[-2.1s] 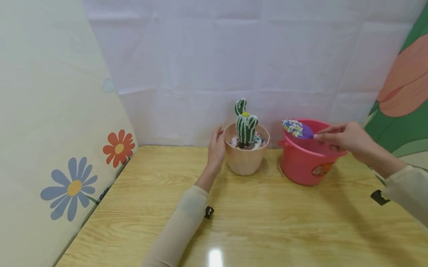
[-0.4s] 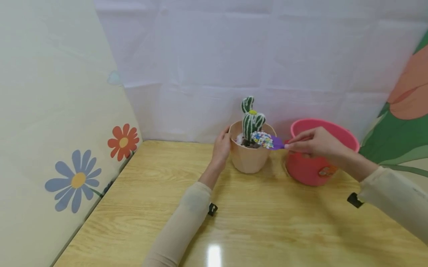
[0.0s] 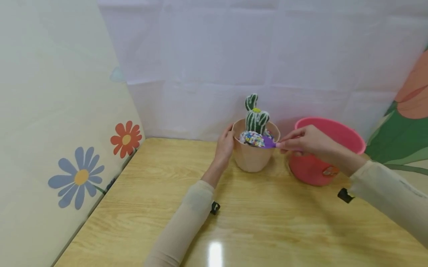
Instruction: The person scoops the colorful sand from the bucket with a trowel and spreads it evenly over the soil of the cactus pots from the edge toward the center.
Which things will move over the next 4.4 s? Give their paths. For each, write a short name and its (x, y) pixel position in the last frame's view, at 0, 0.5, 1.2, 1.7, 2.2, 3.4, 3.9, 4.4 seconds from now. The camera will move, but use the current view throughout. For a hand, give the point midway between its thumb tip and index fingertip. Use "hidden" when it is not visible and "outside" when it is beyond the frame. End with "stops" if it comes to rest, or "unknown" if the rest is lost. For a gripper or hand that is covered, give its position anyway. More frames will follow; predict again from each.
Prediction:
purple trowel with pink handle: (270, 143) (262, 144) (262, 145) (267, 146) (270, 145) (295, 139) (316, 135) hidden
left hand: (219, 127) (218, 127) (218, 128) (217, 128) (218, 127) (217, 125) (234, 122) unknown
right hand: (264, 145) (256, 146) (254, 146) (260, 146) (268, 144) (289, 139) (310, 136) unknown

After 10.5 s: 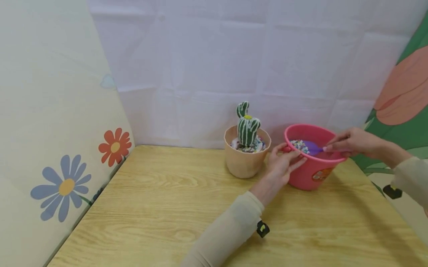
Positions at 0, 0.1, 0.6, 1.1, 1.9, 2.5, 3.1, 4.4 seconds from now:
purple trowel with pink handle: (317, 149) (317, 148) (320, 144) (319, 143) (318, 141) (312, 141) (300, 145) (265, 148)
left hand: (279, 147) (278, 147) (278, 147) (280, 149) (268, 148) (247, 142) (215, 129) (211, 133)
right hand: (311, 147) (311, 146) (314, 143) (313, 144) (311, 143) (306, 143) (294, 147) (260, 150)

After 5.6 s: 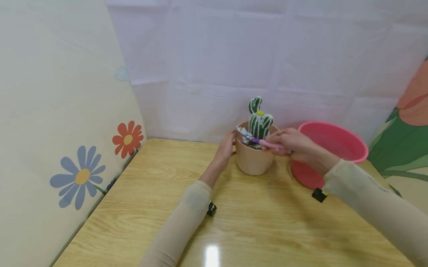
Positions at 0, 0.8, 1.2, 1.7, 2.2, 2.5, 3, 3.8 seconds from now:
purple trowel with pink handle: (255, 140) (252, 135) (257, 138) (276, 145) (295, 147) (310, 143) (332, 140) (337, 144)
left hand: (223, 129) (222, 129) (222, 129) (218, 129) (216, 122) (224, 121) (244, 128) (265, 144)
right hand: (251, 141) (247, 135) (252, 139) (272, 145) (292, 150) (306, 148) (326, 143) (327, 143)

